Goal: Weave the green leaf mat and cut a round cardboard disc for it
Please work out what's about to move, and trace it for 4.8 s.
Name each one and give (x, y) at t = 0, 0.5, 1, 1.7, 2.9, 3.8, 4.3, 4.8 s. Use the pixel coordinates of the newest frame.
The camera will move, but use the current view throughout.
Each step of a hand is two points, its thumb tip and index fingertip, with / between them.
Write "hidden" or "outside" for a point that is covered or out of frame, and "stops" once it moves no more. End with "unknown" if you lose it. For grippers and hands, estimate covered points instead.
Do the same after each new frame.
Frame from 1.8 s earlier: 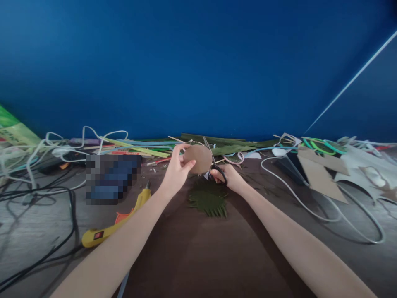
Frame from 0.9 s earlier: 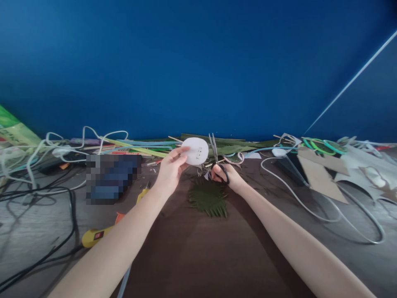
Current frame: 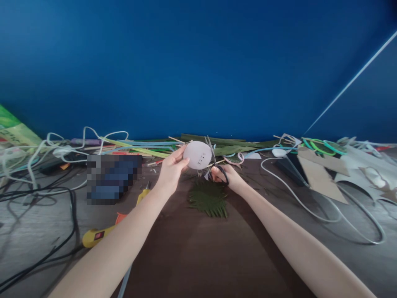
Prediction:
round cardboard disc: (197, 155) (198, 156) (200, 157) (196, 157) (202, 164) (209, 159) (208, 157) (211, 160)
black-handled scissors: (215, 162) (216, 162) (216, 163) (214, 163) (221, 159) (227, 155) (229, 153) (229, 141)
left hand: (192, 158)/(190, 145) (192, 159)/(191, 145) (192, 161)/(193, 146) (189, 160)/(190, 145) (192, 165)/(194, 152) unknown
right hand: (211, 167)/(215, 180) (211, 168)/(217, 179) (214, 167)/(217, 178) (209, 170)/(218, 178) (208, 169)/(213, 172) (213, 163)/(218, 167) (213, 162)/(215, 164) (214, 152)/(215, 155)

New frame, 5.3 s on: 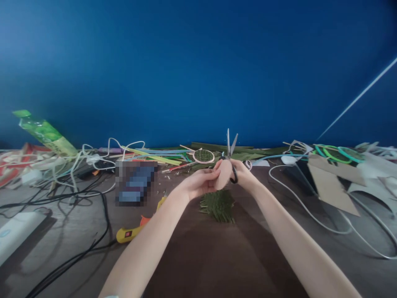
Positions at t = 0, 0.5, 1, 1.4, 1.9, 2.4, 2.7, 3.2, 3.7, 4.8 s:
round cardboard disc: (223, 174) (206, 159) (207, 161) (207, 160) (206, 161) (205, 162) (205, 162) (210, 165) (219, 170) (207, 158)
black-handled scissors: (230, 156) (225, 164) (224, 165) (224, 165) (224, 166) (224, 166) (222, 165) (234, 155) (236, 155) (224, 164)
left hand: (223, 171)/(225, 173) (203, 157)/(194, 161) (205, 160)/(194, 161) (203, 160)/(193, 160) (202, 159)/(192, 161) (201, 159)/(193, 161) (203, 159)/(195, 160) (211, 162)/(200, 163) (220, 169)/(223, 172) (208, 157)/(205, 155)
right hand: (218, 171)/(217, 170) (221, 167)/(223, 182) (221, 168)/(226, 180) (220, 169)/(226, 182) (222, 170)/(225, 181) (219, 172)/(228, 183) (217, 173)/(231, 184) (222, 164)/(224, 168) (222, 167)/(224, 166) (220, 168)/(221, 181)

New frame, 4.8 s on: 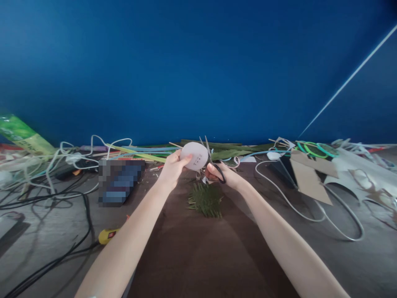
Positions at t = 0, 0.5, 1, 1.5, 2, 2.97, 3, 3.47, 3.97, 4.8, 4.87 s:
round cardboard disc: (194, 156) (194, 155) (193, 155) (194, 156) (193, 157) (193, 158) (193, 158) (198, 163) (200, 163) (195, 154) (195, 154)
black-handled scissors: (211, 161) (210, 160) (208, 159) (210, 160) (209, 160) (209, 161) (209, 161) (222, 152) (221, 154) (211, 160) (211, 160)
left hand: (195, 154)/(193, 152) (194, 154)/(193, 152) (193, 154)/(192, 150) (196, 157)/(193, 153) (193, 156)/(192, 153) (192, 156)/(191, 153) (192, 156)/(191, 153) (193, 150)/(199, 155) (198, 157)/(190, 162) (193, 152)/(191, 152) (193, 152)/(191, 152)
right hand: (206, 164)/(209, 178) (205, 165)/(209, 178) (203, 165)/(211, 179) (206, 164)/(211, 178) (202, 169)/(213, 179) (202, 170)/(214, 181) (202, 171)/(214, 181) (209, 161)/(210, 162) (211, 157)/(208, 167) (206, 163)/(208, 178) (206, 164)/(209, 178)

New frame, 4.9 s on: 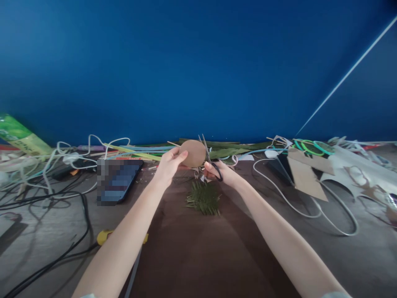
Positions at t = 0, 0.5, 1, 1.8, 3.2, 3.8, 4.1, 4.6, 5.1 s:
round cardboard disc: (193, 153) (192, 153) (192, 151) (190, 151) (199, 161) (193, 156) stops
left hand: (191, 151)/(189, 151) (190, 151)/(188, 151) (189, 150)/(186, 150) (187, 149)/(185, 149) (196, 158)/(194, 155) (191, 153)/(190, 154) stops

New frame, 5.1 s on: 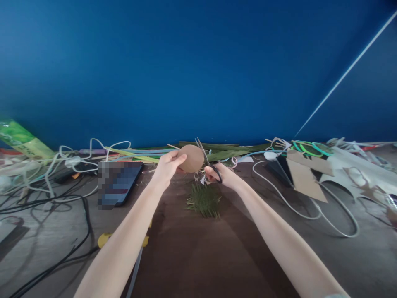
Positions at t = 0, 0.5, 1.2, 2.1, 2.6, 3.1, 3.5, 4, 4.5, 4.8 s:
round cardboard disc: (190, 158) (190, 158) (191, 160) (190, 159) (202, 166) (190, 156) (195, 162) (188, 151) (189, 154) (188, 154)
black-handled scissors: (207, 161) (208, 162) (208, 163) (208, 162) (221, 152) (222, 153) (221, 152) (204, 164) stops
left hand: (189, 155)/(188, 155) (189, 155)/(188, 155) (189, 156)/(188, 155) (188, 155)/(188, 154) (192, 153)/(200, 164) (189, 156)/(185, 155) (193, 159)/(187, 159) (191, 157)/(185, 144) (199, 160)/(189, 147) (198, 161)/(188, 149)
right hand: (203, 167)/(211, 178) (205, 166)/(209, 182) (203, 170)/(212, 182) (202, 170)/(213, 180) (207, 167)/(208, 166) (209, 159)/(206, 164) (207, 164)/(207, 164) (196, 169)/(196, 181) (200, 165)/(205, 182) (198, 166)/(203, 180)

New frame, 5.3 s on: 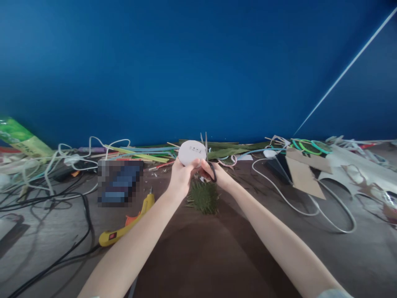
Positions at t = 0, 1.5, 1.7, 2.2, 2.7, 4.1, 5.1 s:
black-handled scissors: (207, 157) (207, 159) (206, 159) (216, 153) (217, 154) (206, 160) (206, 160)
left hand: (201, 160)/(191, 147) (197, 161)/(192, 149) (196, 161)/(191, 147) (191, 159)/(193, 151) (187, 153)/(197, 155) (192, 156)/(193, 149) (192, 157)/(192, 148)
right hand: (200, 160)/(207, 177) (200, 162)/(209, 176) (198, 164)/(208, 175) (204, 156)/(207, 169) (205, 162)/(208, 159) (204, 163)/(206, 183) (201, 166)/(208, 179)

